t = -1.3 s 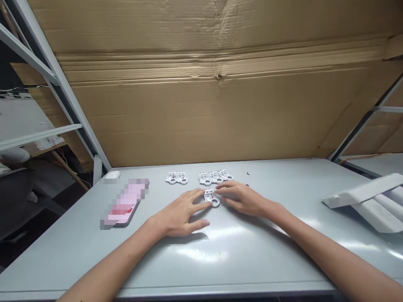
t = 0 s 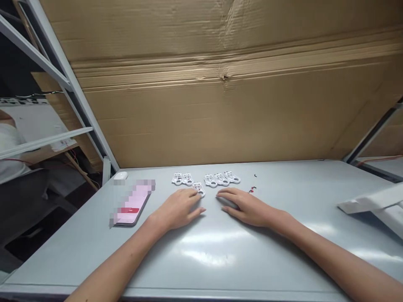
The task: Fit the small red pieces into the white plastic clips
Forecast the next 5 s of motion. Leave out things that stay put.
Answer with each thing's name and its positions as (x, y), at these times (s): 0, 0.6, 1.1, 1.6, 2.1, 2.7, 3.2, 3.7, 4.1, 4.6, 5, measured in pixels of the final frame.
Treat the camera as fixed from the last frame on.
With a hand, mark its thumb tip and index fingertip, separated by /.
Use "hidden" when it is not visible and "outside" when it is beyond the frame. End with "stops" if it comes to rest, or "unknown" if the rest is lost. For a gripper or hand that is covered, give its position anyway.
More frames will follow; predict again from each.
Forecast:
white plastic clip: (199, 190) (199, 181) stops
white plastic clip: (211, 180) (211, 180) (211, 180) (212, 180) (214, 190) (209, 197) stops
left hand: (205, 210)/(204, 201) (204, 202)/(203, 187) (201, 199)/(202, 187) (216, 201)/(215, 185) (215, 208)/(220, 198) (210, 212)/(215, 208) (211, 213)/(214, 209) (211, 213)/(214, 209) (211, 213)/(214, 208) (211, 212)/(214, 208) (204, 206)/(209, 198)
right hand: (223, 208)/(214, 200) (223, 208)/(215, 201) (236, 192)/(227, 184) (251, 190)/(250, 189) (250, 192)/(250, 196) (254, 187)/(251, 187) (254, 193)/(255, 195) unknown

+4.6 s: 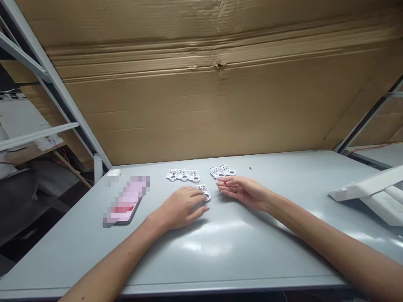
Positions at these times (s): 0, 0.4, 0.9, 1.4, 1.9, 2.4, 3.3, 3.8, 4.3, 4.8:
white plastic clip: (204, 192) (203, 193) (206, 191) (212, 192) (215, 194) (213, 193) (207, 187) (204, 176) stops
white plastic clip: (217, 172) (217, 172) (217, 172) (217, 172) (217, 172) (217, 172) (217, 172) (217, 172) (215, 172) (218, 183)
small red piece: (219, 184) (218, 185) (220, 183) (217, 187) (215, 192) hidden hidden hidden hidden hidden
left hand: (207, 207)/(210, 202) (200, 201)/(205, 193) (205, 209)/(209, 193) (210, 223)/(214, 198) (212, 225)/(218, 204) (210, 219)/(215, 200) (202, 203)/(200, 182) (200, 200)/(198, 181) (198, 200)/(199, 184) (203, 205)/(206, 201)
right hand: (223, 182)/(219, 179) (222, 182)/(218, 183) (220, 183)/(217, 185) (217, 187)/(215, 190) (217, 192)/(214, 193) (220, 191)/(213, 191) (215, 202)/(205, 199) (208, 198)/(201, 185) (211, 193)/(206, 178) (217, 190)/(212, 187)

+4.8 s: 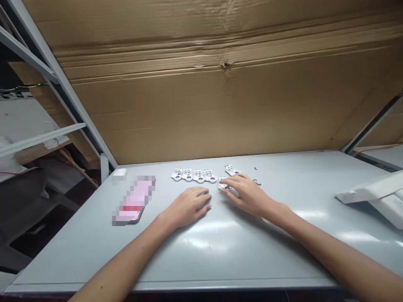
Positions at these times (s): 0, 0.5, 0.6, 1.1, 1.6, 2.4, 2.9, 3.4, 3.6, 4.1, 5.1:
white plastic clip: (224, 184) (217, 193) (213, 194) (216, 195) (216, 196) (216, 196) (217, 196) (219, 197) (219, 197) (219, 196) (220, 193)
small red piece: (254, 182) (254, 182) (254, 182) (255, 180) (233, 180) (223, 181) (224, 182) (224, 183) (222, 188) (218, 192) hidden
left hand: (209, 206)/(212, 201) (208, 204)/(211, 194) (208, 203)/(211, 191) (208, 203)/(211, 190) (208, 204)/(212, 191) (208, 205)/(212, 190) (213, 214)/(217, 202) (214, 218)/(220, 205) (214, 219)/(221, 205) (213, 219)/(220, 205) (211, 209)/(215, 198)
right hand: (223, 191)/(218, 188) (219, 200)/(213, 191) (219, 200)/(210, 190) (256, 182)/(258, 185) (234, 176)/(233, 179) (229, 178)/(224, 179) (225, 182)/(222, 184) (225, 182)/(222, 186) (223, 186)/(219, 191) (224, 193)/(216, 196) (225, 198)/(217, 188)

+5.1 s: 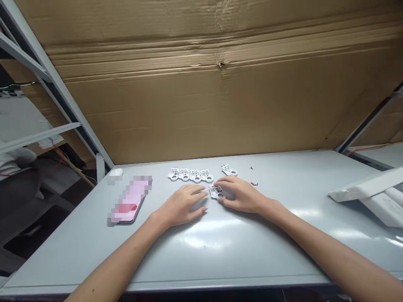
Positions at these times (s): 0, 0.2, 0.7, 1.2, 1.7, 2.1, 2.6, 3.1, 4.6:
white plastic clip: (216, 192) (220, 181) (219, 175) stops
white plastic clip: (229, 170) (229, 170) (229, 170) (226, 169) (233, 176) (236, 175) (213, 197) stops
small red piece: (254, 183) (254, 183) (254, 183) (254, 183) (254, 183) (254, 183) (254, 183) (253, 182) (224, 179)
left hand: (206, 209)/(210, 198) (205, 205)/(208, 200) (205, 205)/(209, 201) (205, 205)/(208, 200) (185, 186)/(179, 176) (185, 187)/(181, 180) (199, 195)/(199, 182) (208, 209)/(216, 198) (208, 206)/(213, 194)
right hand: (221, 197)/(213, 188) (223, 187)/(218, 181) (221, 188)/(217, 187) (224, 185)/(219, 175) (232, 180)/(227, 175) (235, 179)/(229, 171) (216, 205)/(208, 188) (254, 185)/(255, 184) (225, 178)/(222, 177)

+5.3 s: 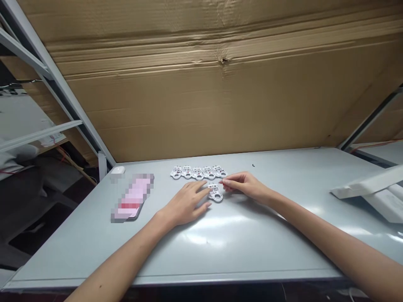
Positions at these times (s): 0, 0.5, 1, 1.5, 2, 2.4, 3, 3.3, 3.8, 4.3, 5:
white plastic clip: (215, 193) (215, 193) (217, 190) (217, 190) (216, 190) (227, 191) (230, 168) stops
left hand: (209, 204)/(214, 192) (210, 206)/(215, 200) (215, 216)/(220, 195) (215, 215)/(221, 196) (207, 202)/(210, 192) (191, 185)/(188, 172) (194, 189)/(191, 175) (194, 188)/(191, 177) (191, 186)/(185, 174) (190, 185)/(187, 177) (192, 188)/(188, 174)
right hand: (223, 183)/(223, 192) (226, 175)/(223, 176) (224, 176)/(222, 178) (223, 190)/(217, 193) (225, 193)/(216, 189) (231, 198)/(225, 191) (235, 175)/(227, 171) (236, 175)/(227, 172) (229, 181)/(223, 172) stops

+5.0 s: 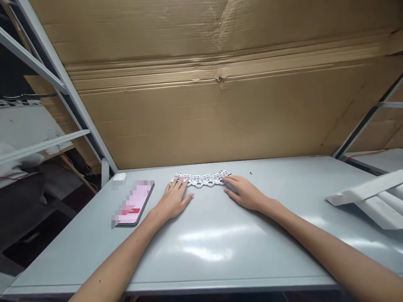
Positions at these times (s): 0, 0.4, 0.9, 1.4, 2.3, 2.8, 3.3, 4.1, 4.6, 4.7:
left hand: (192, 194)/(188, 181) (192, 195)/(191, 183) (193, 196)/(190, 184) (196, 196)/(194, 186) (207, 210)/(209, 201) (208, 211)/(209, 198) (208, 212)/(208, 197) (203, 204)/(204, 196) (180, 188)/(177, 177) (179, 189)/(175, 176)
right hand: (226, 190)/(219, 181) (225, 191)/(219, 184) (223, 192)/(218, 182) (223, 192)/(220, 179) (218, 211)/(210, 199) (219, 213)/(211, 195) stops

